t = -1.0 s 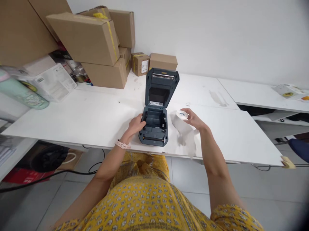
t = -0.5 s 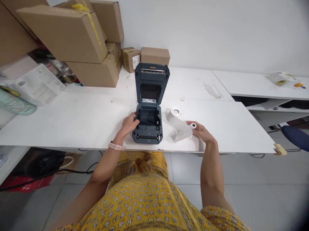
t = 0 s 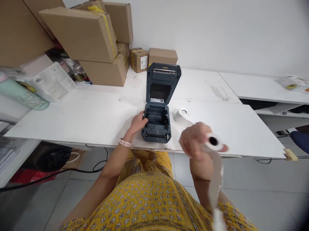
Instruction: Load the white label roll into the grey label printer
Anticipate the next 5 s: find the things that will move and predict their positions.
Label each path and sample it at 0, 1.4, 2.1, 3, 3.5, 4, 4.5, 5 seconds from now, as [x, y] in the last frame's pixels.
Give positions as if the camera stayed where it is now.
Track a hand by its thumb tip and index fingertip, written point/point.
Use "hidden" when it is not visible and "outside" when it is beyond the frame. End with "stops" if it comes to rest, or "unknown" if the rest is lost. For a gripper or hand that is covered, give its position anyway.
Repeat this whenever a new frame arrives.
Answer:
left hand: [146, 119]/[146, 112] [150, 117]/[146, 112] [156, 126]/[158, 119] [157, 128]/[159, 127] [157, 130]/[161, 129] [163, 144]/[164, 132] [161, 147]/[162, 134] [149, 118]/[150, 112]

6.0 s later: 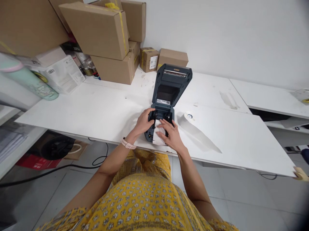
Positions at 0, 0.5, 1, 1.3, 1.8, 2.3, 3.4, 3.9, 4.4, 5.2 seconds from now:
grey label printer with hinged lid: [164, 105] [164, 105] [164, 113] [162, 122] [162, 122] [162, 123] [164, 119] [165, 105] stops
small white paper roll: [160, 123] [161, 123] [161, 123] [161, 123] [161, 123] [161, 123] [161, 123] [161, 123] [161, 122] [182, 134]
left hand: [151, 121]/[155, 110] [166, 140]/[167, 130] [157, 150]/[162, 149] [153, 148]/[155, 141] [154, 130]/[151, 122] [164, 146]/[163, 155] [144, 118]/[150, 110] [154, 121]/[152, 110] [152, 120]/[149, 106] [149, 119]/[149, 106]
right hand: [157, 132]/[156, 128] [186, 110]/[184, 104] [195, 98]/[182, 95] [170, 134]/[178, 122] [169, 134]/[178, 124] [171, 136]/[177, 126] [181, 133]/[183, 119] [188, 87]/[194, 74] [155, 123]/[154, 122] [184, 138]/[182, 129]

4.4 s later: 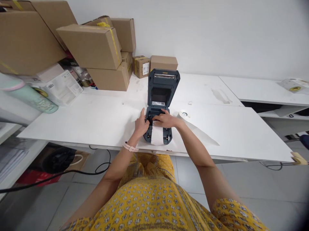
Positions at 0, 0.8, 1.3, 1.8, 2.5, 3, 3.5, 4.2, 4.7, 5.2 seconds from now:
grey label printer with hinged lid: [159, 107] [159, 107] [159, 107] [159, 107] [159, 107] [159, 107] [159, 107] [159, 107] [159, 107] [158, 122]
large white label roll: [183, 117] [183, 117] [184, 118] [173, 118] [156, 119] stops
small white paper roll: [157, 123] [179, 132] stops
left hand: [149, 121]/[145, 109] [146, 120]/[144, 109] [147, 120]/[146, 110] [147, 121]/[148, 111] [146, 120]/[146, 110] [146, 120]/[147, 111] [146, 119]/[147, 112] [153, 128]/[147, 115] [154, 132]/[143, 121] [142, 130]/[135, 117]
right hand: [152, 123]/[151, 123] [181, 135]/[178, 126] [192, 123]/[184, 111] unknown

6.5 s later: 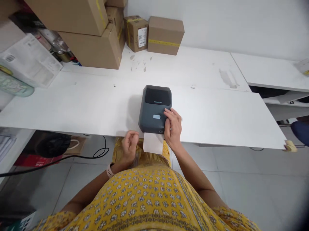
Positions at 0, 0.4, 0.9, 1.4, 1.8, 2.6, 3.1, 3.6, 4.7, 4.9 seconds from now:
grey label printer with hinged lid: [156, 110] [156, 110] [156, 110] [156, 110] [156, 109] [157, 91] stops
large white label roll: [155, 105] [155, 105] [155, 105] [155, 105] [155, 105] [155, 105] [155, 105] [199, 99] [196, 110] [196, 110]
left hand: [139, 132]/[140, 132] [156, 142]/[157, 142] [135, 126]/[135, 132] [140, 123]/[139, 110] [137, 121]/[138, 108] [144, 109]/[142, 101] stops
right hand: [170, 119]/[164, 110] [169, 121]/[164, 114] [150, 127]/[152, 118] [171, 128]/[172, 114] [172, 126]/[172, 111] [177, 40]/[185, 23] [152, 111]/[148, 98] [198, 109]/[204, 71] [176, 120]/[180, 113] [182, 118]/[180, 114]

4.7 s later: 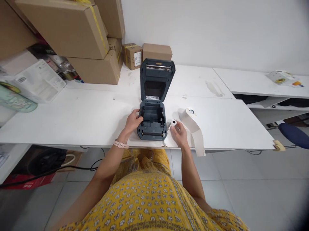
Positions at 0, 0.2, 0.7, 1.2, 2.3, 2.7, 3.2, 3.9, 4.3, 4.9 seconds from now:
small white paper roll: [173, 124] [176, 124] [152, 119] [151, 120] [150, 120] [150, 122] [151, 122] stops
left hand: [141, 118]/[141, 111] [142, 119]/[141, 111] [143, 118]/[141, 111] [143, 118]/[140, 110] [143, 117]/[141, 110] [149, 123]/[152, 118] [152, 126]/[154, 120] [154, 127]/[155, 120] [152, 128]/[155, 124] [153, 130]/[157, 129]
right hand: [171, 127]/[174, 121] [177, 125]/[175, 121] [153, 119]/[149, 116] [153, 120]/[150, 122] [151, 127]/[148, 124] [150, 127]/[148, 125] [155, 128]/[150, 125] [160, 124]/[158, 120] [158, 125]/[155, 123] [159, 125]/[157, 123]

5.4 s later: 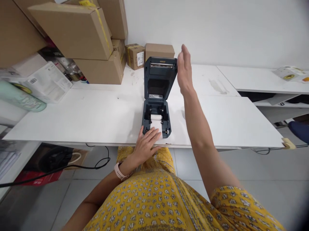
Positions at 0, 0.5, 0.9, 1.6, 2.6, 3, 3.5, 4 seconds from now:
grey label printer with hinged lid: [157, 100] [157, 114] [157, 117] [157, 116] [157, 116] [158, 112] [158, 101] [157, 102]
left hand: [161, 145]/[163, 134] [156, 151]/[160, 146] [151, 123]/[144, 114] [148, 139]/[149, 142] [138, 129]/[141, 130] [139, 117]/[144, 111] [148, 116]/[143, 107] [147, 115]/[147, 109]
right hand: [180, 55]/[178, 48] [170, 115]/[166, 111] [164, 127]/[171, 116] [164, 128]/[171, 116] [155, 127]/[154, 124] [179, 122]/[179, 107] [174, 85]/[181, 69] [155, 115]/[151, 115]

